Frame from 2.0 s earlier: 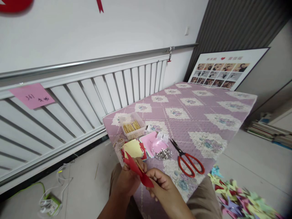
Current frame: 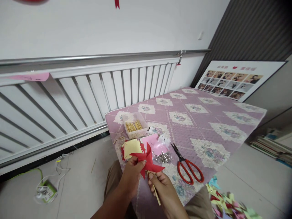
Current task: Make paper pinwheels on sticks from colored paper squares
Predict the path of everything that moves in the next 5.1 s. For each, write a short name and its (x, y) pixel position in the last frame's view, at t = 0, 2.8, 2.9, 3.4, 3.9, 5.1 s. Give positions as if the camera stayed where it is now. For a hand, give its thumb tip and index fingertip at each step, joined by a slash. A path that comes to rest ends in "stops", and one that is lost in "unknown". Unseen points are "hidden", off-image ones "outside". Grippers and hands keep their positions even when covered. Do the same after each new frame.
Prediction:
red paper pinwheel on a stick: (148, 162) (172, 129) (172, 129) (171, 129) stops
right hand: (148, 171)/(149, 176) (183, 139)/(181, 141) (182, 139)/(181, 141) (182, 139)/(180, 140) (187, 136)/(188, 136) (156, 178)/(153, 177)

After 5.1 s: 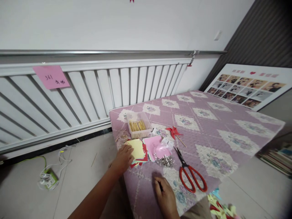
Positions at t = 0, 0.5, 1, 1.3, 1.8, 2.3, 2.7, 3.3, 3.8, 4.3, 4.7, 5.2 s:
yellow paper square: (136, 148) (136, 148) (135, 147) (135, 147) (135, 147) (136, 146) (136, 146) (136, 147) (134, 142) (142, 161) (149, 181) (158, 173)
left hand: (131, 157)/(134, 150) (133, 157)/(135, 153) (134, 153)/(134, 156) (133, 152)/(132, 156) (134, 152)/(131, 154) (134, 149)/(132, 154) (132, 152)/(131, 155) (133, 152)/(135, 150) (130, 144)/(132, 146) (140, 160)/(141, 155) (150, 183)/(152, 176) (151, 187)/(152, 176)
right hand: (157, 182)/(154, 180) (156, 181)/(154, 180) (157, 181)/(153, 180) (157, 181)/(153, 180) (156, 181)/(154, 179) (156, 181)/(153, 179) (156, 180)/(153, 179) (156, 180)/(153, 179) (156, 180)/(153, 179) (156, 181)/(154, 178) (156, 177)/(150, 172) (162, 176)/(159, 170)

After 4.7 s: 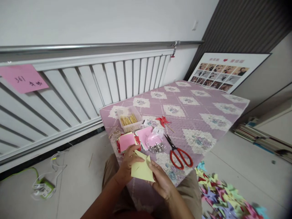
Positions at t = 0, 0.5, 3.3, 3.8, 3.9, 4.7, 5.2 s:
yellow paper square: (142, 167) (150, 159) (135, 148) (137, 148) stops
red-handled scissors: (176, 151) (176, 151) hidden hidden hidden (151, 182) (151, 182)
left hand: (144, 168)/(144, 162) (144, 171)/(145, 161) (130, 150)/(132, 143) (133, 151)/(134, 149) stops
right hand: (148, 162)/(143, 159) (153, 159)/(151, 155) unknown

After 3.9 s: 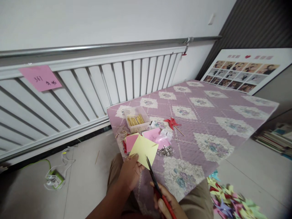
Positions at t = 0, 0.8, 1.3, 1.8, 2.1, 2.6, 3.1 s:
yellow paper square: (144, 151) (145, 152) (145, 152) (145, 152) (145, 152) (145, 152) (139, 147)
red-handled scissors: hidden (158, 188) (158, 188) (158, 188) (158, 188) (158, 187) (163, 184)
left hand: (140, 154)/(140, 152) (140, 154)/(141, 153) (140, 154)/(141, 153) (140, 154)/(141, 152) (141, 154)/(142, 152) (141, 154)/(141, 153) (134, 150)/(134, 146)

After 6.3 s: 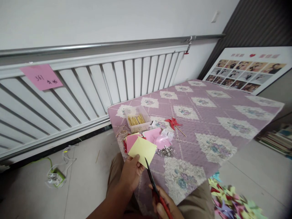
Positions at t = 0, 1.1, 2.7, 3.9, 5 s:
yellow paper square: (143, 151) (144, 152) (138, 147) (146, 155) (144, 150)
red-handled scissors: hidden (157, 190) (165, 188) (177, 182) hidden

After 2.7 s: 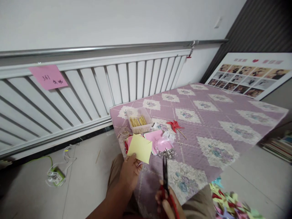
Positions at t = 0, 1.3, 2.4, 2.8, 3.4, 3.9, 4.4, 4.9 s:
yellow paper square: (140, 148) (147, 157) (146, 151) (147, 152) (146, 152) (146, 152) (140, 148) (153, 161)
red-handled scissors: (166, 190) (178, 184) hidden hidden (158, 187) (158, 187) (161, 182) (165, 178)
left hand: (138, 154)/(136, 154) (145, 156)/(145, 151) (143, 153)/(142, 150) (146, 155)/(145, 152) (145, 155)/(144, 152) (145, 154)/(143, 152) (137, 150)/(136, 149) (148, 165)/(151, 165)
right hand: (165, 198)/(160, 181) (174, 183)/(169, 171) unknown

